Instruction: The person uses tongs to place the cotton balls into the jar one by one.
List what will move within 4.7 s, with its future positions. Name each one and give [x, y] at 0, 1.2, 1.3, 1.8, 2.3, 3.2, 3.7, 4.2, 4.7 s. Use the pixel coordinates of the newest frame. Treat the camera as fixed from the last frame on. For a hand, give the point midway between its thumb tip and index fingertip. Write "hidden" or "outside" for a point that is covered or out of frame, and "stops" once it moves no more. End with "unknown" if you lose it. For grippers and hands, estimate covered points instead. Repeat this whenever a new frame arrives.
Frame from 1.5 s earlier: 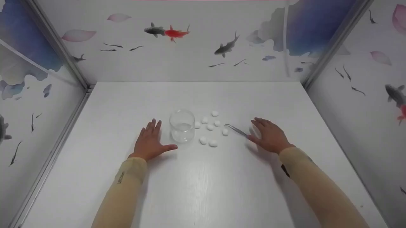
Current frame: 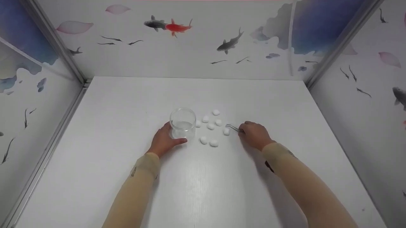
metal tweezers: [237, 130] [241, 133] [240, 134] [238, 134] [239, 134] [208, 118] [208, 120] [230, 139] [226, 144]
white cotton ball: [226, 131] [226, 131] [226, 131] [226, 131] [227, 131] [194, 114] [192, 124] [190, 133] [190, 133]
right hand: [242, 133] [246, 137] [244, 137] [243, 137] [244, 136] [214, 120] [215, 123] [236, 142] [233, 145]

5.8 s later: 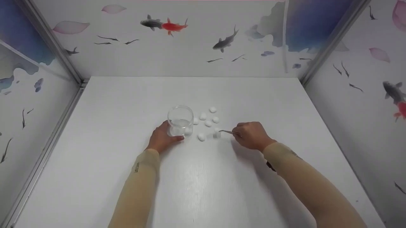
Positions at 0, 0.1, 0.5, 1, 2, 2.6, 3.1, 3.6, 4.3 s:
metal tweezers: [230, 132] [231, 131] [226, 121] [201, 112] [219, 126] [215, 134] [213, 136] [212, 137] [220, 131]
white cotton ball: [217, 130] [217, 129] [213, 118] [187, 110] hidden hidden hidden hidden hidden
white cotton ball: [201, 136] [201, 136] [201, 136] [201, 136] [201, 136] [201, 136] [201, 136] [201, 137] [208, 130]
right hand: [236, 134] [236, 133] [231, 123] [208, 114] [226, 128] [222, 136] [220, 138] [220, 139] [228, 134]

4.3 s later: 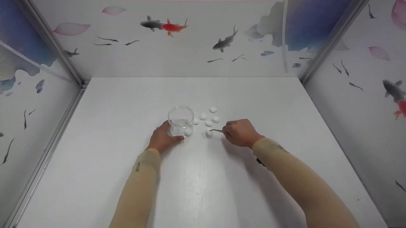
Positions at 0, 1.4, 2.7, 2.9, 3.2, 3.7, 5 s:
metal tweezers: [220, 131] [202, 114] [225, 122] [224, 122] [224, 123] [221, 124] [226, 122]
white cotton ball: [208, 130] [188, 111] hidden hidden hidden hidden hidden
right hand: [228, 133] [210, 116] [231, 124] [230, 125] [229, 125] [226, 126] [231, 124]

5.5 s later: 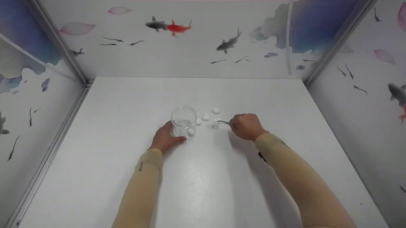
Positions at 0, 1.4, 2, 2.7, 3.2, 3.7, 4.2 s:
metal tweezers: [228, 124] [204, 117] [207, 115] [233, 120] [232, 121] [230, 122] [228, 123]
white cotton ball: [216, 120] [190, 114] hidden hidden hidden hidden hidden
right hand: [234, 126] [211, 119] [215, 118] [238, 123] [238, 124] [235, 124] [234, 125]

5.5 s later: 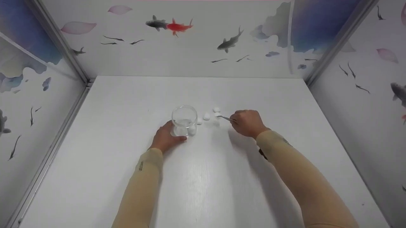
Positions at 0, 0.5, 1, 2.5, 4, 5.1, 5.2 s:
metal tweezers: [228, 119] [220, 114] [210, 113] [225, 113] [226, 112] [229, 116] [228, 117]
white cotton ball: [216, 115] [208, 109] [198, 109] hidden hidden hidden hidden
right hand: [234, 121] [226, 116] [217, 115] [231, 115] [232, 114] [234, 118] [234, 119]

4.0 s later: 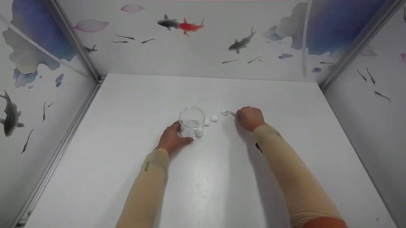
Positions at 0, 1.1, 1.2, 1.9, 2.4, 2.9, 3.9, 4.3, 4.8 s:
metal tweezers: [234, 115] [237, 119] [237, 120] [231, 120] [224, 114] [214, 115] [211, 118] [219, 115] [229, 119]
white cotton ball: [225, 112] [227, 115] [226, 116] [219, 117] [212, 111] [201, 112] hidden hidden hidden
right hand: [240, 117] [243, 121] [243, 122] [237, 122] [231, 117] [221, 118] [218, 120] [226, 118] [235, 122]

